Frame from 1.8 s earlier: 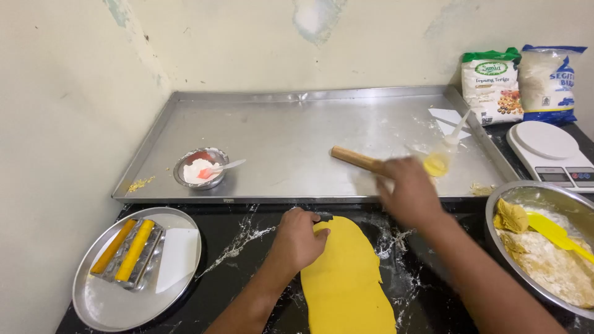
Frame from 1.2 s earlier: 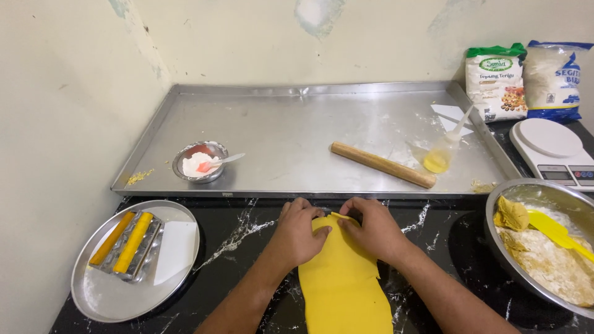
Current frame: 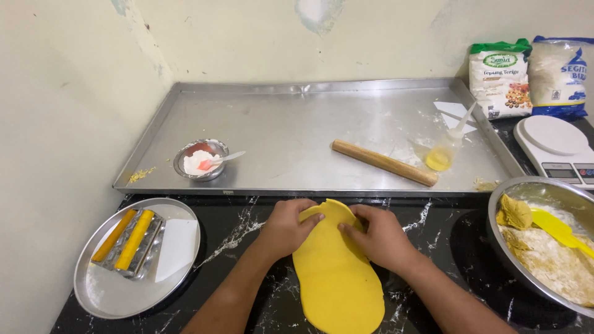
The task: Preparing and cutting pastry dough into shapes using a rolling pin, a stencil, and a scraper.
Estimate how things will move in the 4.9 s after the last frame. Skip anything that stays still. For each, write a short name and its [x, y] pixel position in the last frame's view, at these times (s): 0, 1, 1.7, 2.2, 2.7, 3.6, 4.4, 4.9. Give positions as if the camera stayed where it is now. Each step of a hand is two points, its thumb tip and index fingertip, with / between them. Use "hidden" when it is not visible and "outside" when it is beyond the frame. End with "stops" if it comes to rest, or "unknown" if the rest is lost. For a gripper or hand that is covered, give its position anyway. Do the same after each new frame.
white plastic dough scraper: [177, 248] [177, 248] [189, 237] [336, 226] [358, 225] [342, 254] [337, 254] [330, 253]
left hand: [323, 215]/[319, 211] [274, 236]/[271, 210] [189, 237]/[185, 235] [341, 223]/[340, 201] [343, 231]/[341, 225] [308, 222]/[302, 209] stops
right hand: [342, 228]/[345, 215] [367, 221]/[368, 208] [362, 223]/[362, 211] [345, 243]/[345, 213] [364, 235]/[358, 215] [351, 255]/[362, 254] [342, 257]/[350, 254] [334, 259]/[342, 253]

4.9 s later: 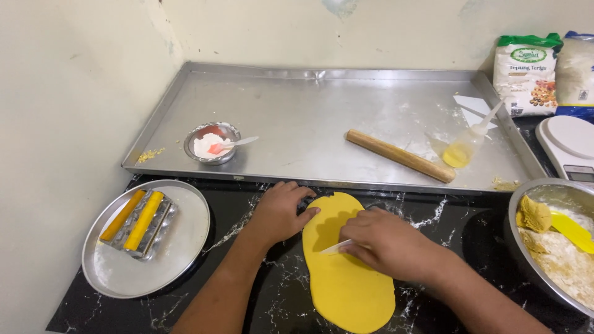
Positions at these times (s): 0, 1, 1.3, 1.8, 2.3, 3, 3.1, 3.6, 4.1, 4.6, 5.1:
white plastic dough scraper: [340, 246] hidden hidden [383, 245] [352, 248] [305, 261] [306, 267] [320, 258] [369, 245] [367, 246] [373, 245]
right hand: [343, 252]/[351, 247] [311, 268]/[307, 266] [347, 252]/[336, 250] [394, 249]/[388, 238] [359, 254]/[358, 244] [312, 267]/[317, 259] [318, 272]/[316, 266] [338, 258]/[330, 253] [377, 252]/[372, 243] stops

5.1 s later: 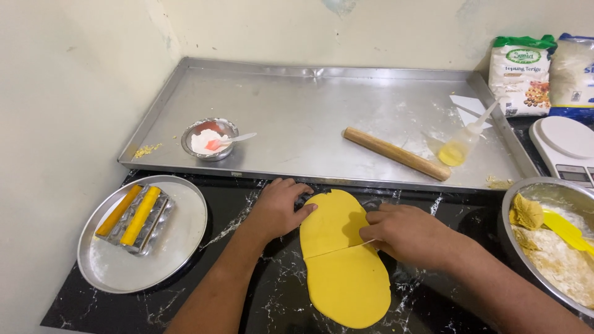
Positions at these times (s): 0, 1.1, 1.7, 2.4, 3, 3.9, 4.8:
white plastic dough scraper: [369, 241] [358, 243] [356, 243] [311, 256] [314, 256] [306, 256] [347, 242]
right hand: [372, 252]/[366, 243] [368, 250]/[362, 243] [366, 253]/[361, 243] [321, 260]/[315, 255] [329, 259]/[318, 254] [317, 262]/[312, 255] [358, 249]/[343, 236]

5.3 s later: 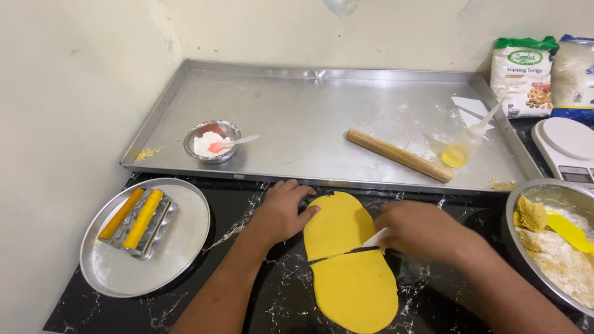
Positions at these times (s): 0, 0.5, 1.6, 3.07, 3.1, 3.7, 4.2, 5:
white plastic dough scraper: [377, 238] [442, 220] [444, 223] [445, 219] [445, 219] [475, 223] stops
flat yellow dough sheet: [339, 225] [339, 225] [339, 225] [339, 225] [339, 225] [348, 226] [354, 224] [352, 240]
rounded yellow dough piece: [355, 289] [356, 291] [374, 262] [260, 215] [251, 212] stops
left hand: [317, 210]/[313, 193] [373, 280]/[394, 272] [354, 253]/[361, 245] [263, 183]/[245, 181] [271, 185]/[254, 183] [336, 208]/[320, 199] [339, 214]/[339, 207] [347, 223]/[343, 215]
right hand: [381, 247]/[376, 237] [410, 230]/[430, 192] [401, 225]/[422, 195] [400, 218]/[431, 192] [400, 217]/[431, 191] [398, 206]/[419, 199] [365, 234]/[363, 224] [365, 225]/[360, 203]

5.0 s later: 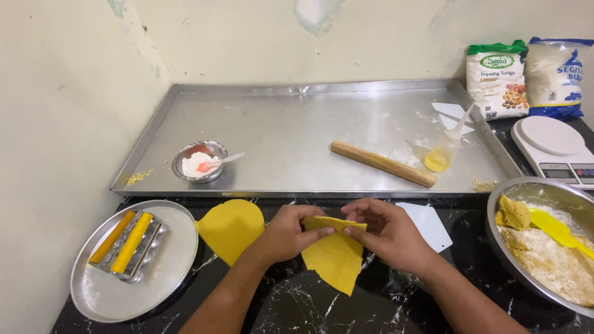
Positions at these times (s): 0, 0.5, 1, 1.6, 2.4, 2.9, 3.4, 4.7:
wooden rolling pin: [383, 164] [383, 164] [383, 164] [380, 163] [380, 163] [331, 233] [336, 227] [339, 218]
left hand: [332, 234]/[329, 226] [320, 221]/[320, 222] [347, 260]/[335, 218] [332, 266]/[322, 223] [302, 223]/[296, 208] [309, 217]/[305, 197] [314, 194]/[307, 162] [322, 179]/[306, 147]
right hand: [348, 234]/[343, 213] [346, 241]/[342, 235] [384, 203]/[390, 191] [382, 176]/[389, 161] [386, 173]/[390, 159] [355, 248]/[347, 220] [346, 185]/[348, 154] [350, 165]/[354, 136]

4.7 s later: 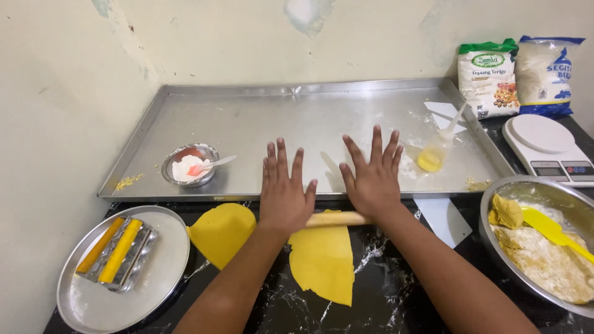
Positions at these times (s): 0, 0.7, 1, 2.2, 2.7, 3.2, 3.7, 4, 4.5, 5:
wooden rolling pin: [332, 219] [336, 239] [332, 255] [335, 257] [331, 281] [331, 254] [333, 277] [325, 237] [329, 276] [325, 241]
left hand: [315, 180]/[298, 148] [323, 222]/[311, 181] [322, 254]/[305, 215] [311, 233]/[309, 191] [318, 268]/[302, 227] [316, 229]/[306, 188] [322, 265]/[306, 225] [312, 191]/[296, 155] [326, 272]/[310, 224] [314, 208]/[300, 177]
right hand: [342, 166]/[346, 136] [344, 209]/[347, 175] [347, 245]/[349, 206] [353, 226]/[356, 191] [349, 270]/[348, 231] [344, 219]/[341, 182] [351, 263]/[343, 223] [337, 189]/[341, 159] [342, 267]/[337, 232] [332, 199]/[333, 170]

